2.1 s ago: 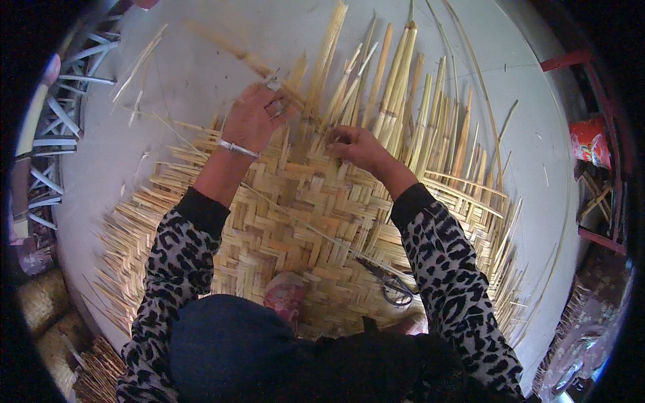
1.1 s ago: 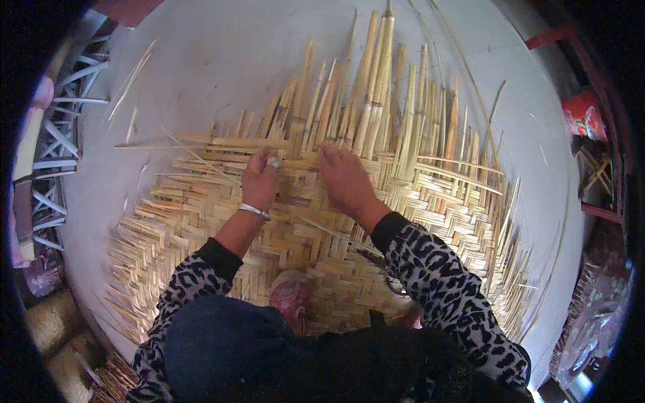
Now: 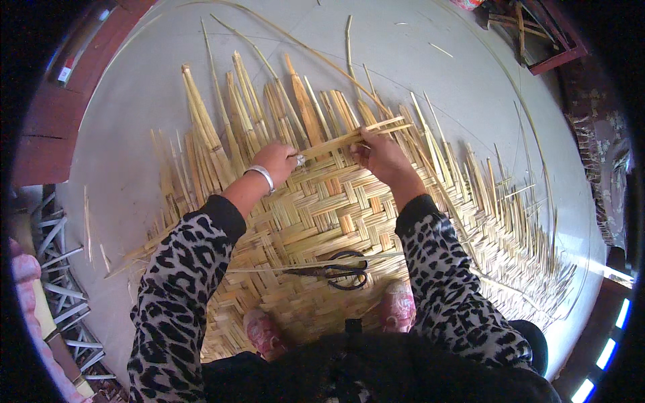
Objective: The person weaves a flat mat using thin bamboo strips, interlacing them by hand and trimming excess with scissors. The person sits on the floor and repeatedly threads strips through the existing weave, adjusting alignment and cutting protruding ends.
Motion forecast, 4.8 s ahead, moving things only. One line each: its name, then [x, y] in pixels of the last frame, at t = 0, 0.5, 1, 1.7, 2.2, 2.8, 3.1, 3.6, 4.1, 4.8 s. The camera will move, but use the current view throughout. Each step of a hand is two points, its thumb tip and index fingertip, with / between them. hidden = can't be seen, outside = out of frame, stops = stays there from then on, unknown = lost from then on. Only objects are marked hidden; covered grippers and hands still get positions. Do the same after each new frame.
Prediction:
narrow flat yellow bamboo strip: [345, 139] [327, 111] [281, 108] [316, 109] [351, 135] [365, 140] [377, 137] [354, 112] [352, 116] [355, 143]
long curved tapering bamboo strip: [361, 88] [361, 88] [361, 88] [361, 88] [361, 88] [361, 88] [361, 88] [367, 97] [370, 99] [366, 108]
left hand: [296, 160]/[293, 158] [297, 155]/[287, 157] [289, 151]/[280, 156] [296, 156]/[289, 157] [300, 156]/[290, 158] [344, 141]/[347, 133] [366, 143]/[358, 140] [361, 128]/[348, 129] [358, 131]/[347, 131] [355, 163]/[348, 143]
right hand: [364, 128]/[355, 131] [327, 110]/[323, 118] [314, 124]/[331, 118] [323, 84]/[315, 81] [367, 120]/[365, 118] [377, 139]/[372, 133] [394, 135]/[386, 127] [367, 105]/[372, 110] [370, 118]/[369, 115] [370, 125]/[372, 120]

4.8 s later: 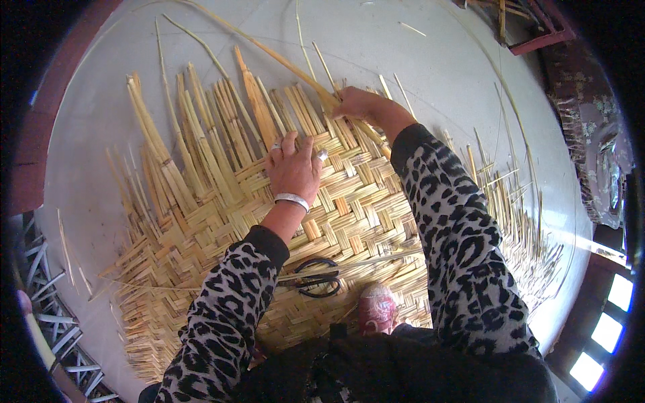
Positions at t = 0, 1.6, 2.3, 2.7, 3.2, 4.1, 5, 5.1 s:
long thin pale bamboo strip: [328, 270] [328, 270] [328, 270] [256, 291] [190, 294] [180, 295] [158, 290] [162, 292]
long curved tapering bamboo strip: [328, 98] [327, 103] [291, 85] stops
left hand: [318, 160]/[309, 138] [339, 166]/[312, 131] [327, 204]/[318, 165] [194, 287]/[192, 267] [187, 283]/[183, 276] [171, 294]/[172, 293] [164, 304]/[169, 305] [169, 305]/[174, 306]
right hand: [333, 116]/[336, 110] [323, 121]/[324, 111] [313, 140]/[312, 105] [274, 186]/[274, 150] [249, 272]/[247, 257] [220, 262]/[227, 252] [180, 290]/[184, 279] [172, 292]/[181, 289]

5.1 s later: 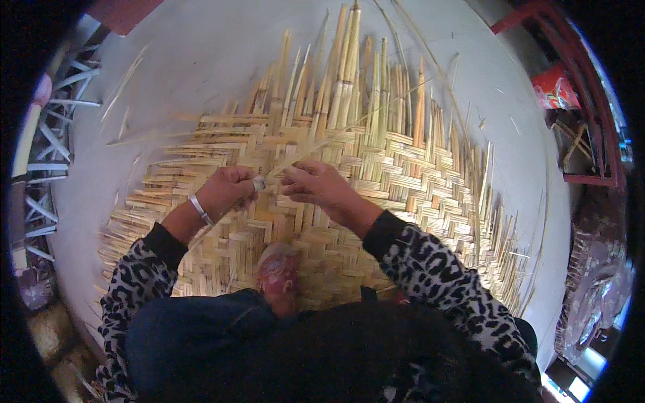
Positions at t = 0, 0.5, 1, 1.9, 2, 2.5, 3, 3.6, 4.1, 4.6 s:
long thin pale bamboo strip: [292, 161] [309, 153] [314, 158] [310, 175] [300, 186] [264, 190] [392, 216] [371, 198] stops
long curved tapering bamboo strip: [453, 103] [453, 103] [453, 103] [453, 103] [453, 103] [453, 103] [453, 103] [454, 191] [460, 130] [460, 130]
left hand: [257, 184]/[257, 189] [276, 201]/[270, 205] [264, 215]/[257, 219] [243, 216]/[241, 211] [235, 227]/[233, 222] [176, 241]/[175, 239] [137, 212]/[136, 210] [231, 110]/[250, 92] [347, 227]/[352, 195] [232, 311]/[242, 265]
right hand: [288, 171]/[286, 177] [298, 160]/[302, 157] [323, 148]/[320, 151] [403, 131]/[403, 130] [409, 131]/[409, 129] [463, 120]/[459, 117] [467, 220]/[456, 226] [466, 258]/[465, 258] [454, 263]/[456, 260] [387, 290]/[388, 281]

